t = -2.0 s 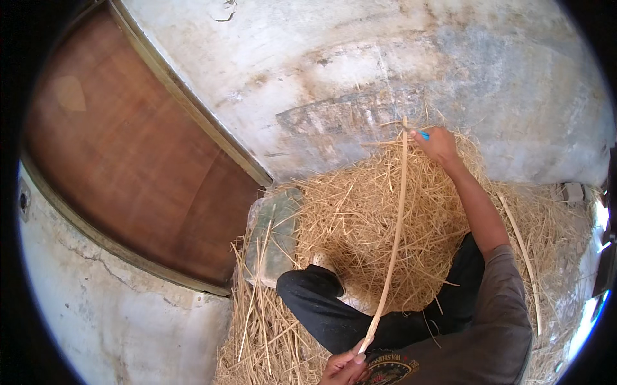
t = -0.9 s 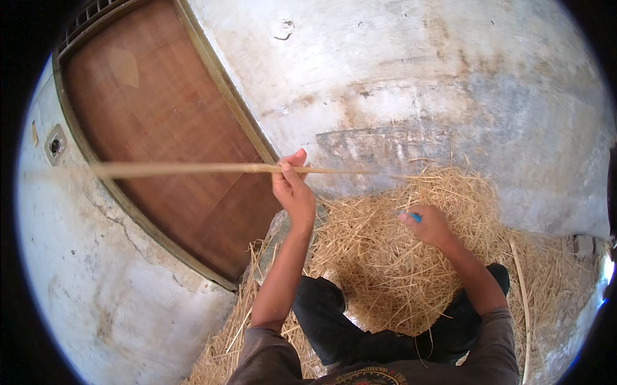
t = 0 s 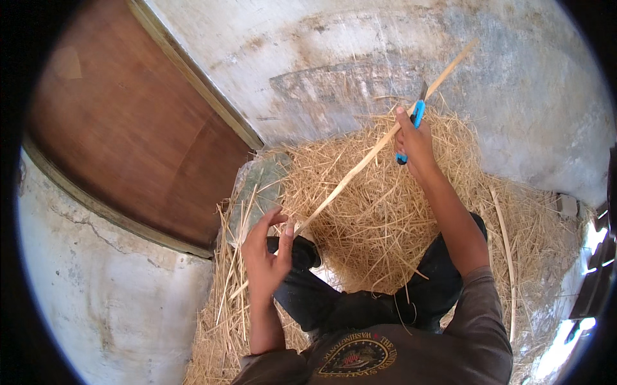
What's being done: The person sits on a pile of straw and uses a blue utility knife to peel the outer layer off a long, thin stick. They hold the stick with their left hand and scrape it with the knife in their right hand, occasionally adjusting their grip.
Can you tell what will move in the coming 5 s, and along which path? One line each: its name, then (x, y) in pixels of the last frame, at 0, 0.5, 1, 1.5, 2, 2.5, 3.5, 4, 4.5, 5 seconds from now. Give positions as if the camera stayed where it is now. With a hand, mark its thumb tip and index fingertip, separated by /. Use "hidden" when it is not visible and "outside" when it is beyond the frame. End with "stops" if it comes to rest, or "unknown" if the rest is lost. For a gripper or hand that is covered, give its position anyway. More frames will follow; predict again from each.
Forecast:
long thin wooden stick: (359, 167) (278, 192) (307, 203) (326, 212) (304, 204) (312, 203) (309, 192) (320, 197) (330, 196) (289, 185)
blue utility knife: (417, 116) (353, 174) (331, 212) (347, 188) (347, 202) (324, 242) (335, 226) (338, 201) (357, 162) (346, 183)
left hand: (285, 225)/(278, 212) (296, 264)/(303, 261) (311, 271)/(318, 271) (326, 273)/(328, 271) (307, 282)/(313, 275) (314, 282)/(311, 267) (312, 269)/(320, 256) (318, 269)/(328, 259) (321, 263)/(329, 255) (296, 265)/(304, 254)
right hand: (399, 110)/(407, 129) (339, 181)/(357, 180) (318, 233)/(347, 213) (340, 192)/(364, 174) (338, 209)/(359, 195) (318, 246)/(344, 221) (328, 243)/(350, 224) (328, 219)/(356, 195) (349, 177)/(371, 160) (336, 193)/(358, 181)

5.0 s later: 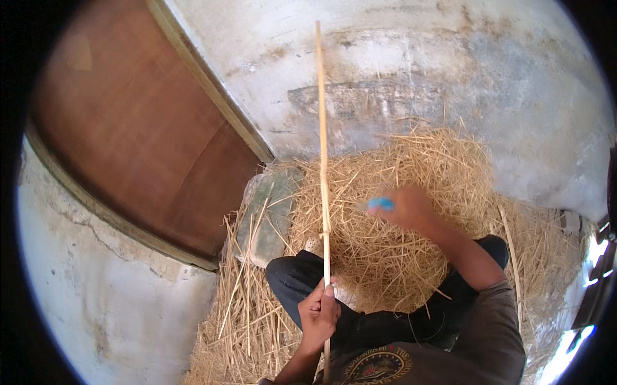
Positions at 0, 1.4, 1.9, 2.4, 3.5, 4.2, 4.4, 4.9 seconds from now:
long thin wooden stick: (325, 204) (360, 205) (420, 222) (345, 207) (356, 227) (364, 200) (371, 220) (346, 208)
blue utility knife: (379, 204) (373, 227) (468, 133) (376, 232) (461, 132) (379, 207) (396, 170) (387, 209)
left hand: (329, 286)/(336, 275) (353, 291)/(361, 282) (354, 328)/(357, 317) (343, 279)/(348, 265) (336, 315)/(340, 301) (354, 295)/(357, 278) (359, 303)/(363, 288) (343, 281)/(347, 263)
right hand: (370, 214)/(389, 203) (368, 242)/(388, 220) (446, 118)/(451, 136) (367, 247)/(389, 233) (440, 121)/(446, 143) (369, 219)/(393, 207) (397, 171)/(417, 171) (375, 220)/(395, 216)

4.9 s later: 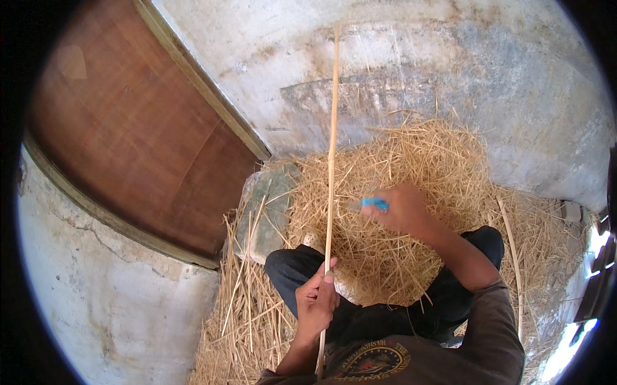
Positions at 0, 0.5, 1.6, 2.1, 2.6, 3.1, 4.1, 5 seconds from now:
long thin wooden stick: (331, 204) (338, 200) (330, 212) (340, 212) (352, 214) (332, 213) (336, 206) (356, 216)
blue utility knife: (373, 203) (350, 239) (354, 238) (356, 226) (374, 176) (377, 190) (368, 232) (375, 181)
left hand: (330, 276)/(335, 258) (337, 278)/(337, 260) (325, 272)/(338, 274) (337, 274)/(349, 279) (346, 276)/(357, 280) (327, 287)/(339, 290) (339, 271)/(347, 263) (352, 286)/(359, 280)
right hand: (360, 215)/(383, 209) (341, 254)/(369, 229) (344, 252)/(368, 240) (345, 245)/(372, 228) (363, 190)/(389, 178) (365, 194)/(385, 196) (356, 244)/(381, 226) (365, 192)/(392, 181)

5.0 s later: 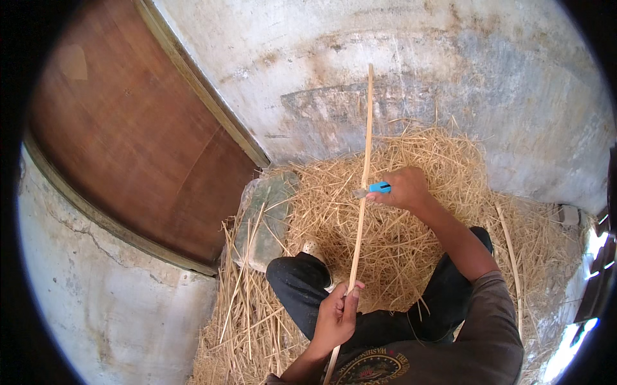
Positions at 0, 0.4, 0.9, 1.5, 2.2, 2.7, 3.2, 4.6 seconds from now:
long thin wooden stick: (361, 223) (342, 221) (349, 214) (350, 216) (363, 225) (344, 232) (348, 233) (353, 228)
blue utility knife: (378, 189) (394, 188) (359, 249) (368, 218) (389, 179) (360, 241) (374, 198) (423, 146)
left hand: (357, 294)/(363, 287) (342, 290)/(345, 273) (347, 285)/(346, 265) (349, 290)/(349, 269) (349, 291)/(351, 273) (337, 292)/(337, 276) (339, 300)/(339, 297) (336, 321)/(338, 309)
right hand: (368, 200)/(395, 189) (378, 188)/(393, 197) (353, 256)/(376, 238) (357, 228)/(381, 218) (377, 193)/(403, 180) (350, 253)/(374, 238) (363, 212)/(389, 201) (415, 132)/(428, 157)

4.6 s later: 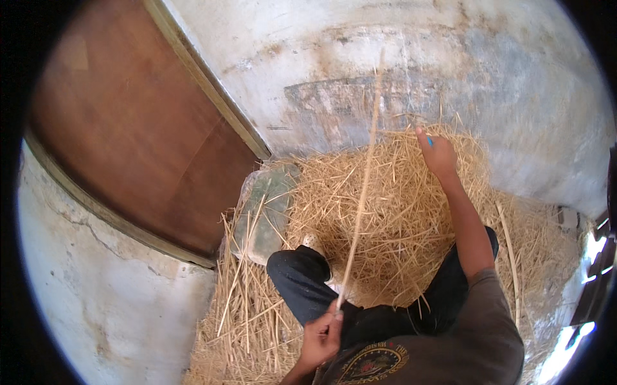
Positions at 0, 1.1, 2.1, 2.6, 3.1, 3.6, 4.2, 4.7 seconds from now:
long thin wooden stick: (359, 221) (373, 233) (373, 200) (367, 210) (381, 250) (338, 231) (355, 223) (366, 223)
blue utility knife: (429, 141) (444, 137) (388, 203) (376, 222) (435, 135) (411, 185) (365, 240) (376, 229)
left hand: (341, 315)/(342, 303) (341, 320)/(345, 305) (356, 260)/(366, 247) (356, 270)/(360, 268) (343, 331)/(343, 320) (332, 273)/(341, 264) (356, 266)/(362, 259) (361, 270)/(363, 266)
right hand: (421, 127)/(433, 152) (417, 152)/(429, 164) (371, 209)/(375, 221) (369, 236)/(393, 218) (424, 136)/(444, 147) (399, 188)/(416, 196) (360, 249)/(386, 235) (368, 245)/(392, 227)

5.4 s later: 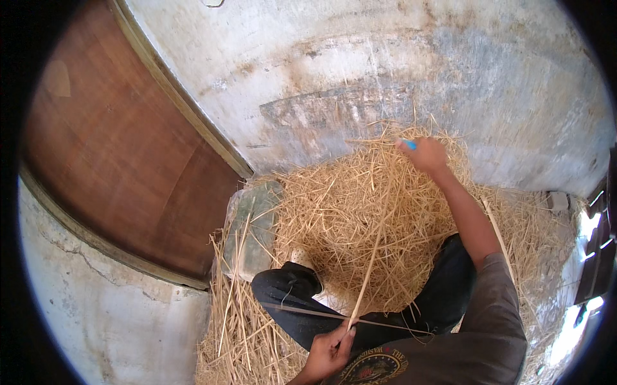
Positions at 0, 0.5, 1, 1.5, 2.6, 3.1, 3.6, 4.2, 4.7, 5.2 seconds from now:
long thin wooden stick: (374, 255) (322, 239) (325, 234) (327, 233) (347, 245) (406, 244) (346, 207) (351, 200) (354, 188) (354, 193)
blue utility knife: (409, 144) (352, 272) (371, 246) (371, 217) (368, 201) (446, 120) (362, 228) (374, 168) (376, 194) (362, 221)
left hand: (353, 332)/(356, 321) (321, 272)/(330, 268) (325, 264)/(334, 260) (326, 261)/(338, 259) (347, 290)/(350, 280) (372, 333)/(374, 325) (341, 261)/(353, 260) (347, 268)/(359, 267) (353, 266)/(358, 258) (351, 265)/(355, 256)
right hand: (397, 144)/(420, 159) (343, 286)/(354, 282) (349, 260)/(351, 266) (361, 231)/(380, 215) (354, 219)/(379, 213) (434, 108)/(448, 134) (353, 237)/(382, 225) (357, 194)/(386, 192) (361, 209)/(390, 203) (353, 231)/(381, 217)

